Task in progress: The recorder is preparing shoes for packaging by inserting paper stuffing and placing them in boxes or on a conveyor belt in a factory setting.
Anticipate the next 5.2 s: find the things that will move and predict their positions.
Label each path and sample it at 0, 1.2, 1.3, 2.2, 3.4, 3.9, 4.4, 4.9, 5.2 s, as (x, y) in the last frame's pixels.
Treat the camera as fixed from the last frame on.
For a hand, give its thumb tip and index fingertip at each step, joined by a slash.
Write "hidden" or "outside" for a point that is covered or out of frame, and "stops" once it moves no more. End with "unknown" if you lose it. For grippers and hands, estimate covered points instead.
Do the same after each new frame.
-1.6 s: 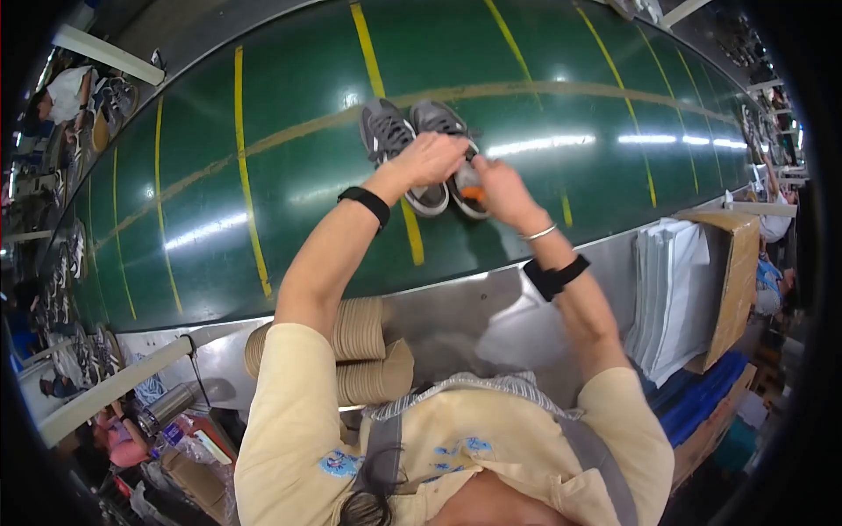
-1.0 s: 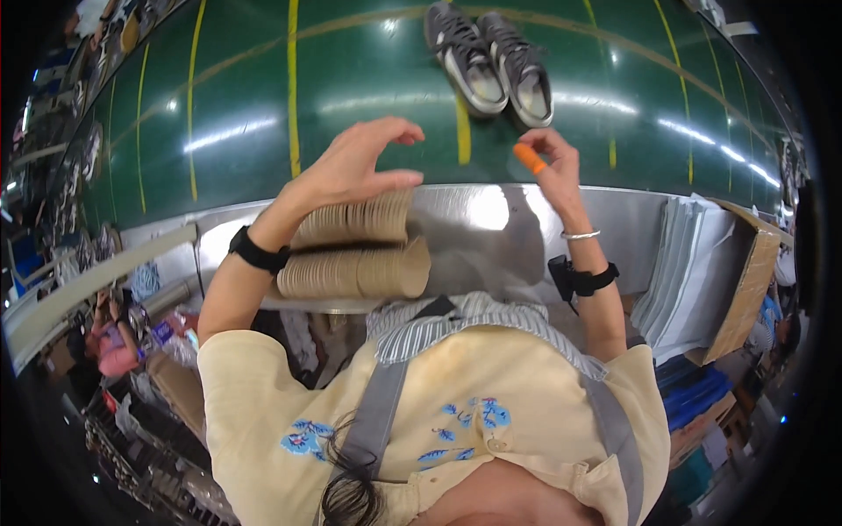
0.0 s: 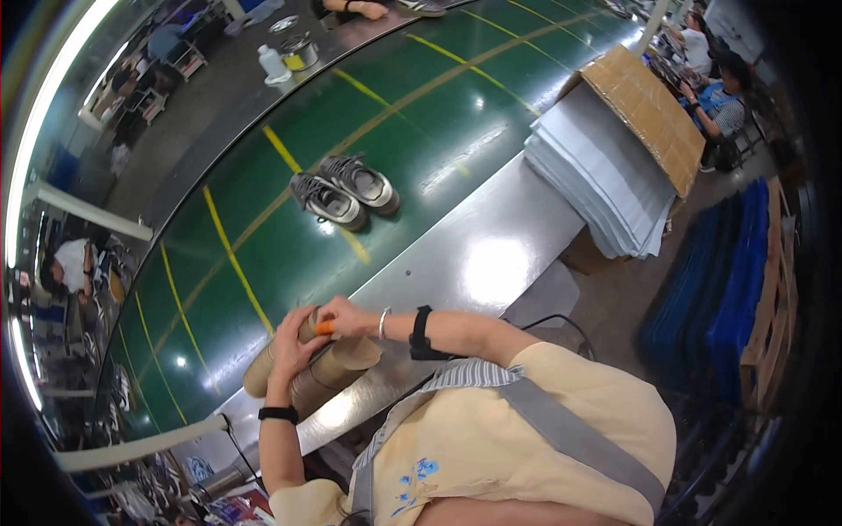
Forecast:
grey sneaker with white stripes: (328, 200) (328, 200) (328, 200) (328, 200) (342, 182) (347, 179) (353, 179) (352, 174) (344, 170)
grey sneaker with white stripes: (360, 183) (360, 183) (360, 183) (360, 183) (360, 183) (360, 183) (381, 157) (381, 156) (373, 151)
white tissue paper sheet: (612, 164) (505, 153) (505, 159) (458, 144) (394, 189) hidden hidden hidden hidden
left hand: (330, 340)/(314, 310) (503, 175)/(485, 145) (510, 179)/(499, 143) (469, 162)/(469, 143) (353, 178)/(342, 161) (355, 172)/(349, 167) (361, 205)/(351, 204) (360, 178)/(344, 164) (348, 171)/(330, 161)
right hand: (319, 331)/(322, 329) (497, 151)/(494, 122) (482, 158)/(481, 106) (469, 152)/(477, 127) (391, 184)/(393, 164) (370, 177)/(361, 164) (389, 176)/(393, 154) (384, 176)/(388, 152) (377, 163)/(382, 140)

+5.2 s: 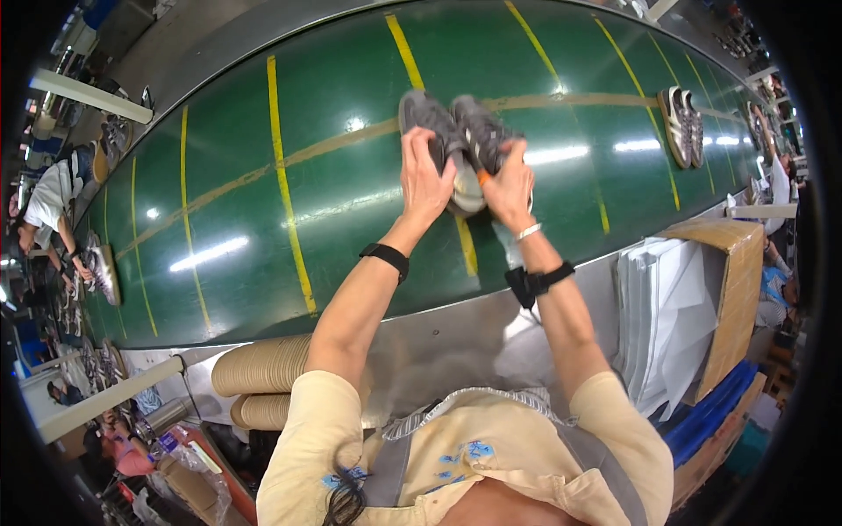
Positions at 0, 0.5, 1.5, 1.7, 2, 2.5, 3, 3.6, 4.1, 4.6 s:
grey sneaker with white stripes: (441, 149) (461, 108) stops
grey sneaker with white stripes: (485, 141) (488, 91) stops
white tissue paper sheet: hidden hidden (517, 286) (517, 286) (505, 291) (533, 366) (532, 421) (398, 337) (415, 300) (444, 293)
left hand: (448, 161)/(432, 137) (536, 297)/(545, 268) (520, 292)/(531, 261) (487, 271)/(497, 231) (490, 296)/(503, 258) (499, 277)/(509, 257) (458, 415)/(473, 402) (308, 378)/(302, 368) (257, 363)/(250, 351) (169, 247)/(165, 242)
right hand: (487, 165)/(510, 143) (571, 326)/(585, 317) (482, 320)/(494, 306) (474, 297)/(487, 284) (480, 305)/(483, 302) (527, 363)/(530, 366) (536, 400)/(537, 389) (405, 286)/(412, 262) (386, 262)/(388, 246) (437, 254)/(455, 241)

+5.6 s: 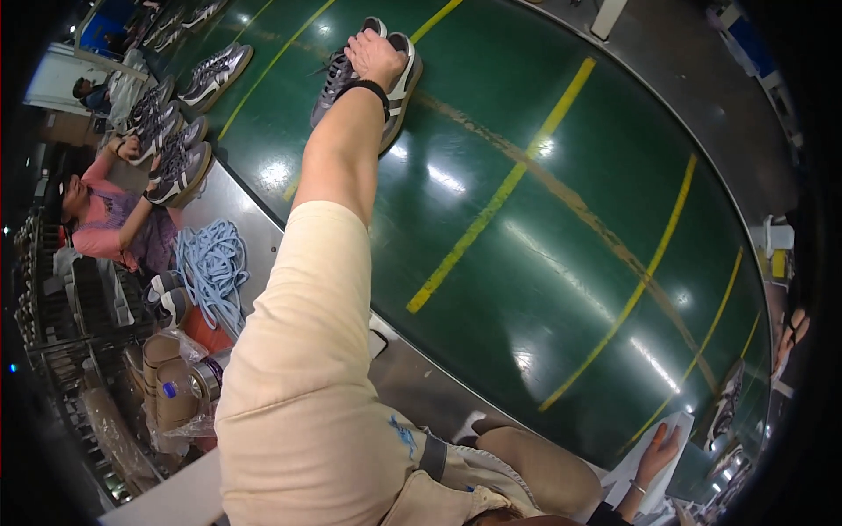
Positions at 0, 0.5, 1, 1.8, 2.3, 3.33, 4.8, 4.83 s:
grey sneaker with white stripes: (392, 95) (460, 138) (570, 238) (604, 296) (604, 296) (604, 296) (615, 293) (640, 299)
grey sneaker with white stripes: (345, 72) (498, 111) (599, 267) (550, 396) (541, 403) (561, 414) (650, 343) (650, 343)
white tissue paper sheet: (647, 463) (651, 430) (655, 380) (648, 400) (641, 398) (645, 386) (655, 428) (652, 431)
left hand: (394, 50)/(370, 38) (511, 148)/(512, 145) (587, 307)/(612, 295) (569, 384)/(602, 353) (584, 365)/(621, 342) (597, 369)/(624, 349) (634, 369)/(656, 326) (647, 393)/(674, 355)
right hand: (664, 428)/(676, 427) (653, 395)/(667, 394) (614, 325)/(653, 301) (591, 386)/(600, 376) (599, 381)/(599, 374) (606, 374)/(600, 374) (639, 479)/(649, 485) (627, 484)/(635, 490)

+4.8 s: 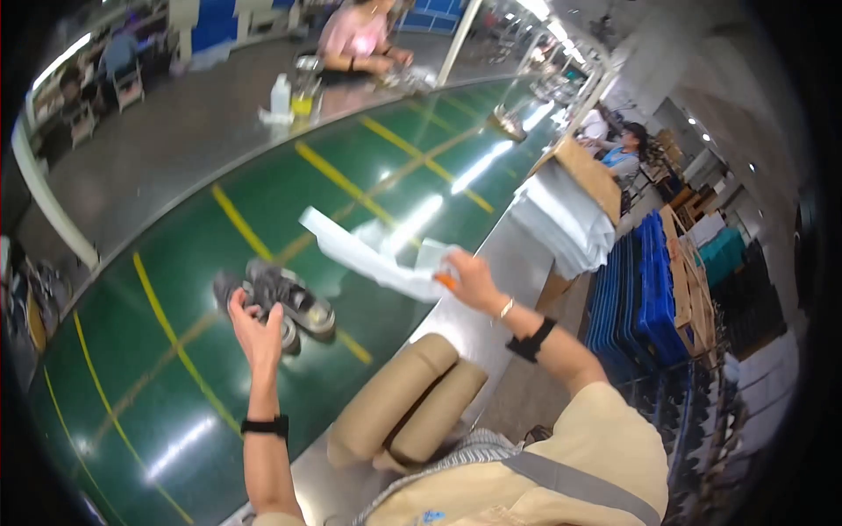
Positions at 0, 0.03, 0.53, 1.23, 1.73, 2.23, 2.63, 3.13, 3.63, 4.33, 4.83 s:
grey sneaker with white stripes: (250, 312) (308, 260) stops
white tissue paper sheet: (382, 259) (389, 260) (492, 308) (537, 312) (537, 327) (557, 300) (535, 285) (476, 307) (466, 320) (465, 318) (455, 311)
left hand: (279, 311)/(245, 291) (284, 303)/(253, 279) (770, 303)/(784, 138) unknown
right hand: (434, 266)/(444, 249) (443, 276)/(456, 262) (533, 296)/(540, 282) (581, 301)/(586, 297) (577, 303)/(580, 299) (597, 259)/(597, 262) (497, 290)/(497, 284) (456, 352)/(451, 351) (450, 366)/(441, 361) (453, 369)/(450, 370) (456, 375)/(443, 371)

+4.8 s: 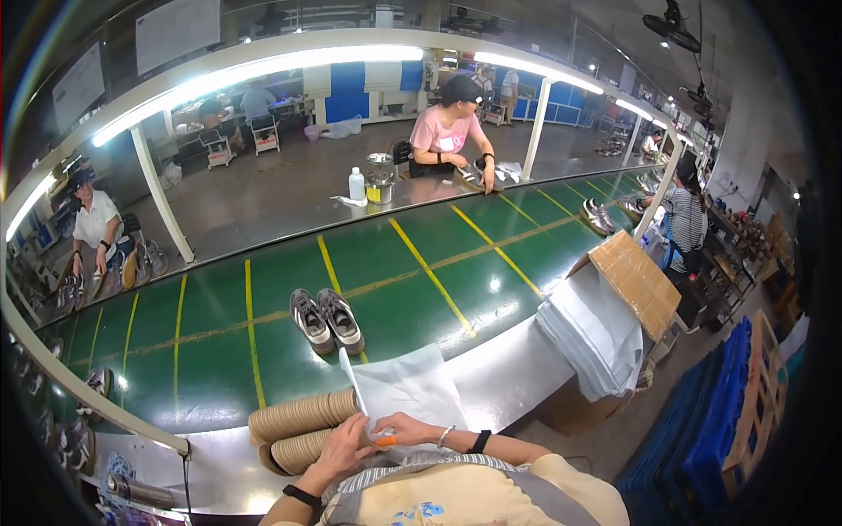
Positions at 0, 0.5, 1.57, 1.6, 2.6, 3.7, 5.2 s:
grey sneaker with white stripes: (339, 320) (339, 320) (339, 320) (339, 320) (339, 320) (339, 320) (376, 313)
white tissue paper sheet: (405, 392) (407, 395) (415, 395) (415, 391) (431, 342) (469, 320) hidden
left hand: (376, 448)/(367, 419) (362, 454)/(357, 423) (381, 431)/(376, 398) (386, 430)/(387, 400) (441, 375)/(446, 359) (463, 319)/(459, 303) (379, 309)/(375, 304)
right hand: (378, 441)/(375, 435) (363, 445)/(361, 440) (419, 413)/(414, 404) (424, 406)/(419, 397) (437, 340)/(416, 303) (466, 307)/(483, 285) (389, 329)/(394, 317)

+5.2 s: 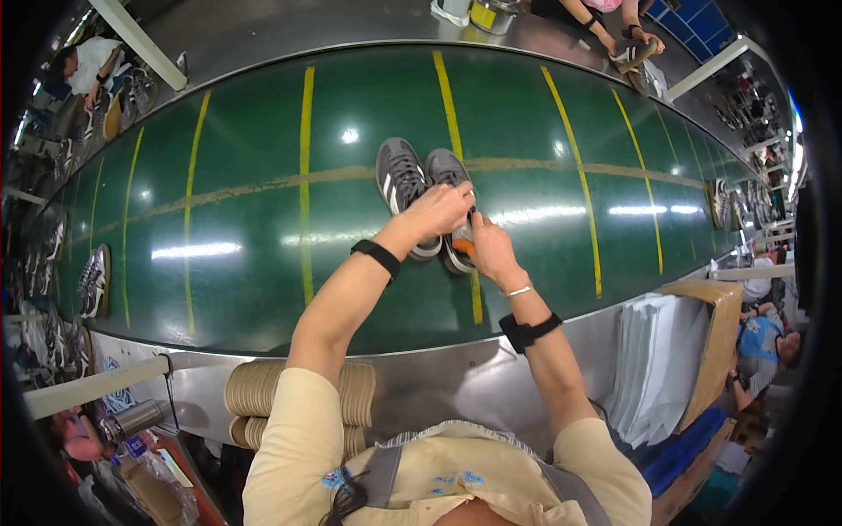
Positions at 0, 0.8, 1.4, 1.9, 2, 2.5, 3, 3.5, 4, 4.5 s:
grey sneaker with white stripes: (454, 210) (472, 197) stops
brown cardboard shoe insert: (368, 392) (365, 383) (402, 377) (520, 383) (537, 386) (577, 377) (635, 322) (634, 330) (625, 330) (668, 327)
white tissue paper sheet: (674, 358) (674, 358) (674, 358) (674, 358) (674, 358) (651, 331) (650, 374) (650, 371) (640, 363) (632, 354)
left hand: (462, 214)/(460, 205) (367, 419)/(369, 381) (383, 429)/(390, 380) (549, 411)/(547, 398) (562, 411)/(560, 399) (601, 390)/(602, 376) (650, 337)/(646, 328) (647, 365)/(654, 351) (653, 331)/(651, 326) (684, 347)/(696, 320)
right hand: (465, 244)/(478, 228) (389, 386)/(391, 380) (438, 410)/(440, 410) (673, 368)/(679, 366) (672, 373)/(684, 368) (662, 351)/(673, 344) (660, 380)/(676, 371) (668, 347)/(671, 340) (674, 356)/(677, 351) (661, 347)/(664, 337)

